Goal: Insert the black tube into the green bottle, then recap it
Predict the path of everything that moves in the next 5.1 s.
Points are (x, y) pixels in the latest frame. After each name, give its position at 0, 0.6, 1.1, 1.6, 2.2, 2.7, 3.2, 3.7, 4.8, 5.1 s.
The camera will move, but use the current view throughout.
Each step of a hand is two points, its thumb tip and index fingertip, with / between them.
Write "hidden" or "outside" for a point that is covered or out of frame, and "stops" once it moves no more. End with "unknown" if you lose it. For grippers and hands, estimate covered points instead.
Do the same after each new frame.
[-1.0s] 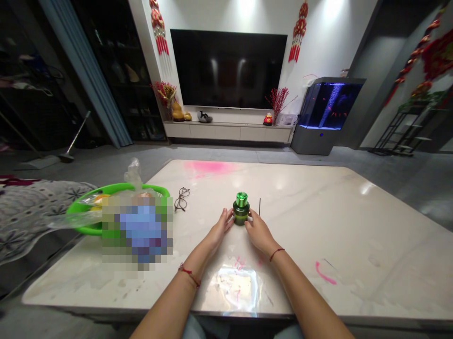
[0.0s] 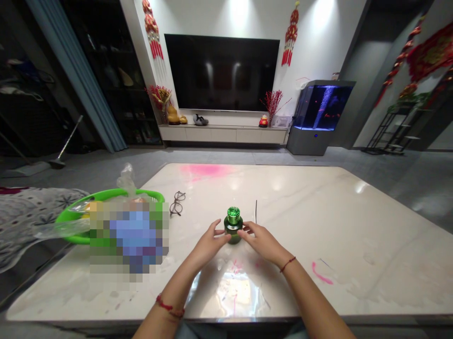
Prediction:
left hand: (233, 234)/(221, 219) (232, 244)/(233, 222) (233, 244)/(234, 226) (233, 245)/(235, 227) (233, 244)/(233, 231) (233, 243)/(233, 229) stops
right hand: (239, 232)/(238, 226) (235, 224)/(237, 211) (233, 224)/(235, 213) (234, 224)/(235, 211) (230, 223)/(240, 214) (230, 223)/(241, 216) (232, 224)/(239, 215) (233, 225)/(239, 215) (233, 224)/(235, 210) (231, 224)/(235, 211)

